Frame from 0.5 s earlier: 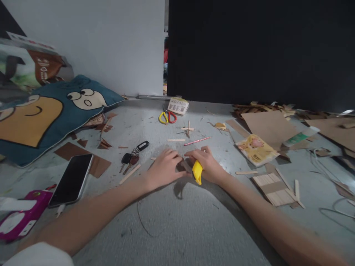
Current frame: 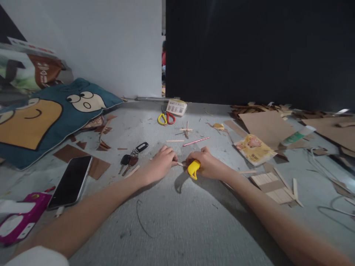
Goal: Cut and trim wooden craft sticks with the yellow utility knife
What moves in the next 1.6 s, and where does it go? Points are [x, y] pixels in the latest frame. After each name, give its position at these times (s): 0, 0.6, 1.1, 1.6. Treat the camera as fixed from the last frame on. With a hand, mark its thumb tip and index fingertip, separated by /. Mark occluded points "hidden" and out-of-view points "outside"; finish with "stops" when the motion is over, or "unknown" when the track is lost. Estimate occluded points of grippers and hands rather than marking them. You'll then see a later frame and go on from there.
right hand: [190, 169]/[187, 166] [187, 167]/[184, 167] [188, 167]/[183, 165] [185, 161]/[183, 163]

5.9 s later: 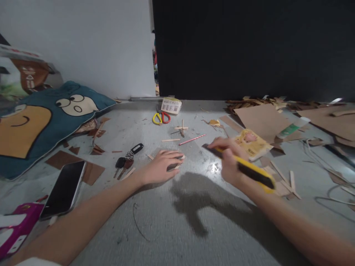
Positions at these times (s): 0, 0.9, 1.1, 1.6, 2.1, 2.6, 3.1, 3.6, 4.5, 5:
yellow utility knife: [243, 166] [207, 166] [206, 167] [205, 168] [205, 171] [204, 175] [204, 174] [205, 177] [206, 182] [215, 180]
left hand: [179, 170]/[186, 165] [182, 175]/[186, 160] [181, 176]/[185, 161] [180, 176]/[185, 161] [180, 176]/[185, 161] [178, 170]/[184, 160] [178, 173]/[187, 163] [180, 176]/[186, 164] [180, 178]/[187, 165] [181, 179]/[187, 166]
right hand: [222, 150]/[207, 149] [193, 161]/[189, 160] [191, 165]/[189, 167] [191, 166]/[188, 167] [193, 170]/[187, 171] [191, 170]/[187, 173] [191, 170]/[189, 172] [193, 173]/[188, 175] [192, 178]/[191, 180] [200, 172]/[196, 171]

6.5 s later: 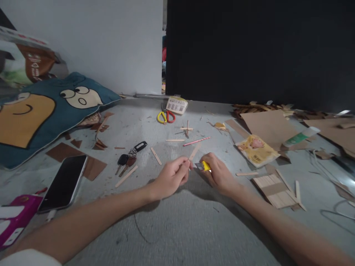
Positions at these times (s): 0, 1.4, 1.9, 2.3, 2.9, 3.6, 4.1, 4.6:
left hand: [192, 160]/[191, 171] [197, 167]/[189, 180] [197, 167]/[188, 179] [195, 162]/[185, 177] [197, 164]/[187, 177] [198, 164]/[189, 178] stops
right hand: [201, 167]/[199, 166] [203, 169]/[199, 169] [203, 170]/[200, 173] [201, 169]/[199, 173] [200, 170]/[201, 174] [207, 170]/[202, 170] stops

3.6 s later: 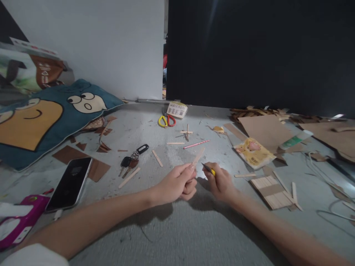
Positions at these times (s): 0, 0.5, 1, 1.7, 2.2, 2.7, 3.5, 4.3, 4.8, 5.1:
yellow utility knife: [211, 171] [207, 171] [208, 172] [209, 174] [208, 174] [209, 174] [209, 174] [209, 175] [203, 168] [212, 171]
left hand: [198, 165]/[189, 179] [197, 166]/[190, 181] [199, 165]/[191, 181] [200, 169]/[192, 185] [200, 168]/[192, 185] [200, 168]/[193, 185] [201, 168]/[194, 186] [205, 171]/[191, 184] [197, 161]/[184, 175] [197, 159]/[187, 175]

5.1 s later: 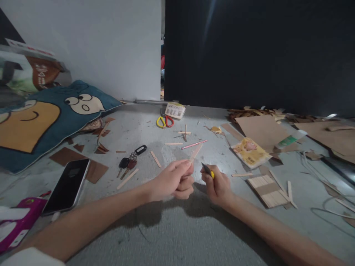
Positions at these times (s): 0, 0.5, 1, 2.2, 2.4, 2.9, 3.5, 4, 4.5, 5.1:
yellow utility knife: [210, 171] [204, 171] [202, 170] [201, 169] [203, 171] [207, 167] [205, 172] [202, 168] [208, 174] [205, 175]
wooden craft stick: [196, 153] [197, 157] [194, 157] [193, 157] [195, 158] [193, 151] [197, 159] [222, 206] [194, 158] [202, 165]
left hand: [194, 160]/[184, 175] [195, 166]/[187, 179] [193, 165]/[186, 179] [194, 166]/[183, 180] [194, 167]/[185, 182] [192, 160]/[183, 174] [197, 169]/[187, 183] [200, 178]/[184, 191] [195, 168]/[185, 182] [200, 175]/[190, 192]

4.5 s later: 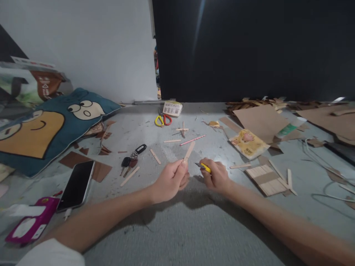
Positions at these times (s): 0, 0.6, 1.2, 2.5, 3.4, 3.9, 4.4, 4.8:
yellow utility knife: [205, 167] [203, 169] [202, 167] [206, 153] [203, 150] [210, 161] [211, 159] [215, 160]
wooden craft stick: [189, 152] [196, 158] [195, 161] [191, 163] [188, 163] [189, 165] [189, 167] [191, 169]
left hand: [189, 162]/[182, 176] [193, 168]/[186, 184] [190, 169]/[183, 186] [187, 169]/[178, 176] [182, 164]/[177, 172] [181, 166]/[176, 173] [181, 166]/[174, 172] [182, 167]/[179, 169]
right hand: [202, 168]/[197, 167] [200, 170]/[194, 169] [199, 167]/[195, 167] [196, 156]/[196, 159] [201, 152]/[199, 152] [198, 161]/[204, 158] [198, 157]/[200, 153] [200, 159]/[206, 161]

